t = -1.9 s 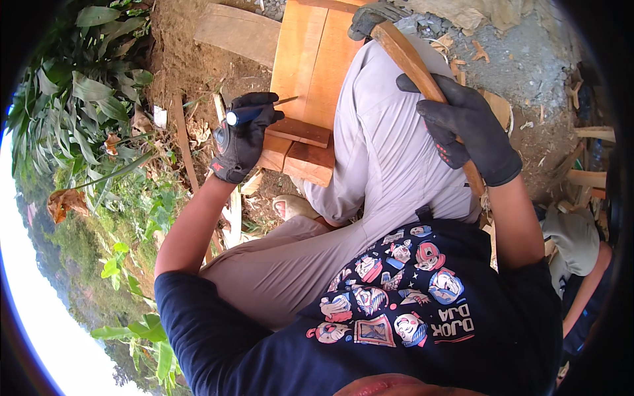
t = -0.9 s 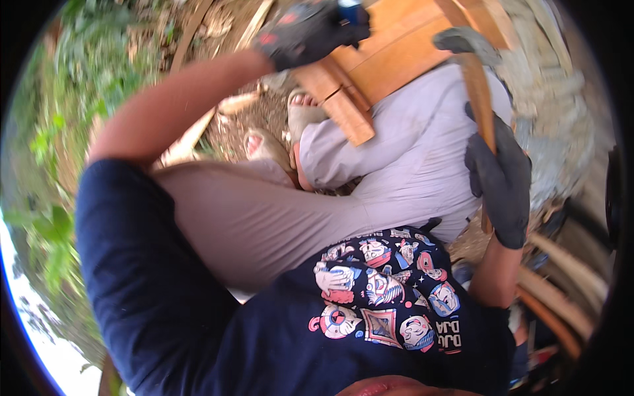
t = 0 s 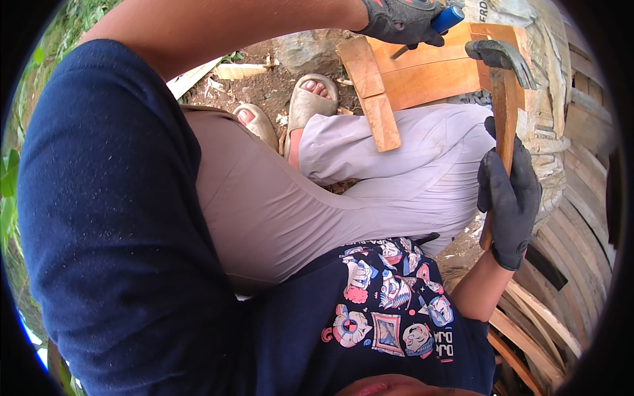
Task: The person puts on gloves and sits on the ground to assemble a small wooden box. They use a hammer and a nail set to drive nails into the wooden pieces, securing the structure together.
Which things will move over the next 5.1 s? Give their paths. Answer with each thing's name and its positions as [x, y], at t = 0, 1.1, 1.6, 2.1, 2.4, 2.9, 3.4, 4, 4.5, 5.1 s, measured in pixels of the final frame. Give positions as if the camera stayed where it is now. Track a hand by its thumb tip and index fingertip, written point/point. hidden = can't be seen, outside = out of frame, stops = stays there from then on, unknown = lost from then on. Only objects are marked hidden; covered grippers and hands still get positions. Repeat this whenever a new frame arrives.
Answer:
claw hammer with wooden handle: [505, 127] [483, 144] [483, 146] [517, 94] [525, 83] [546, 85] [504, 101] [521, 154] [504, 158] [509, 144]
blue-handled chisel-like nail set: [428, 32] [421, 24] [421, 21] [419, 29] [422, 32] [418, 35] [419, 39] [428, 35] [422, 37] [423, 38]
left hand: [442, 41]/[433, 26] [438, 28]/[427, 17] [437, 27]/[425, 17] [435, 34]/[428, 29] [434, 42]/[422, 31] [428, 48]/[420, 39] [428, 51]/[415, 40] [437, 47]/[427, 36] [431, 50]/[421, 38] [431, 51]/[420, 38]
right hand: [492, 158]/[491, 126] [471, 173]/[476, 149] [466, 184]/[472, 161] [512, 112]/[507, 89] [521, 96]/[515, 74] [543, 98]/[531, 80] [502, 110]/[511, 83] [517, 161]/[506, 145] [504, 158]/[492, 149] [506, 153]/[494, 139]

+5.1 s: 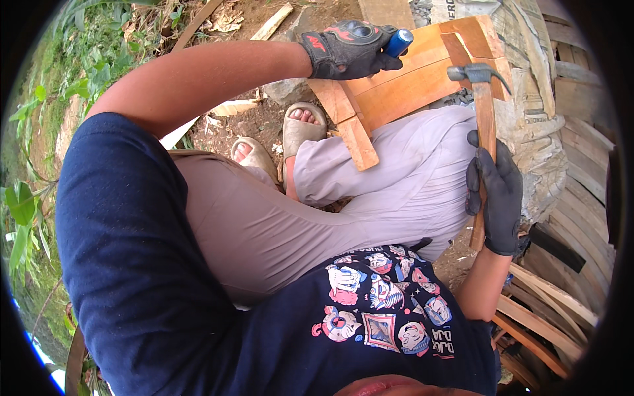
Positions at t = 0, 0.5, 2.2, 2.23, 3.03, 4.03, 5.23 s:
claw hammer with wooden handle: [486, 141] [483, 128] [494, 100] [507, 98] [459, 108] [495, 140] [495, 138]
blue-handled chisel-like nail set: [390, 52] [392, 54] [386, 60] [385, 58] [392, 58] outside [387, 6]
left hand: [398, 64]/[388, 52] [401, 66]/[388, 55] [392, 69]/[387, 57] [393, 69]/[388, 57] [395, 68]/[387, 55] outside [403, 7]/outside
right hand: [484, 150]/[472, 138] [477, 148]/[469, 137] [484, 109]/[484, 95] [487, 112]/[488, 97] [469, 127]/[473, 114] [488, 138]/[478, 145] [490, 136]/[478, 140]

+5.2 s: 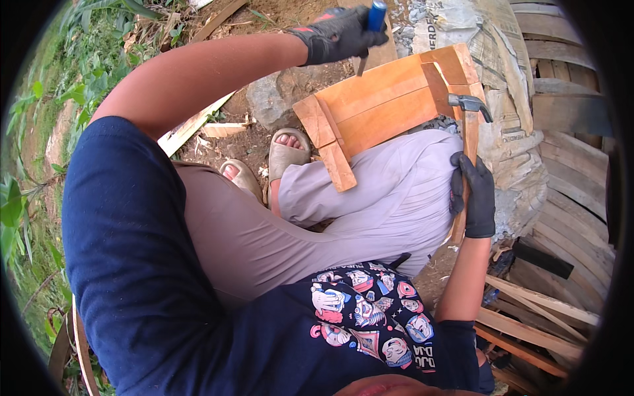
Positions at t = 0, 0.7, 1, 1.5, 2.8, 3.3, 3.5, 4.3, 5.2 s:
claw hammer with wooden handle: [470, 156] [470, 155] [469, 156] [467, 156] [467, 155] [467, 159] [465, 154] [466, 158] [480, 169]
blue-handled chisel-like nail set: [371, 38] [379, 59] [379, 57] [372, 50] [377, 65] [324, 60] [317, 59] [268, 66] [318, 63]
left hand: [385, 39]/[376, 29] [400, 61]/[386, 56] [396, 61]/[384, 51] [384, 56]/[377, 45] [396, 72]/[381, 62] [343, 77]/[316, 67] [332, 78]/[306, 67] [282, 81]/[269, 66] [356, 66]/[318, 73]
right hand: [464, 155]/[453, 160] [464, 155]/[455, 160] [463, 154]/[453, 160] [462, 151]/[452, 160] [462, 154]/[452, 162] [459, 155]/[453, 164] [456, 152]/[450, 162] [459, 157]/[450, 175] [475, 170]/[466, 157]

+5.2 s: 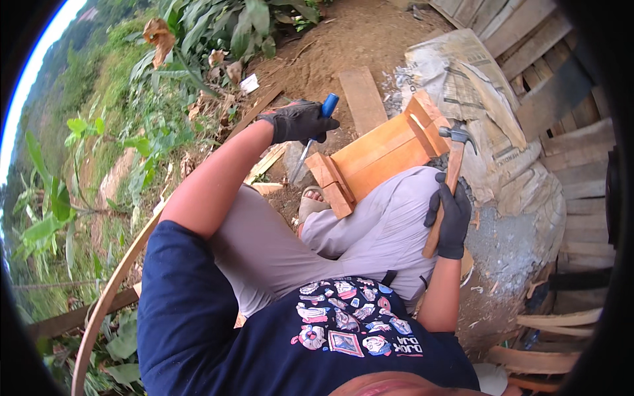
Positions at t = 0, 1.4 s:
claw hammer with wooden handle: [452, 183] [291, 134]
blue-handled chisel-like nail set: [315, 131] [309, 101]
left hand: [337, 128]/[317, 137] [320, 111]/[335, 103]
right hand: [445, 185]/[439, 178] [326, 148]/[334, 131]

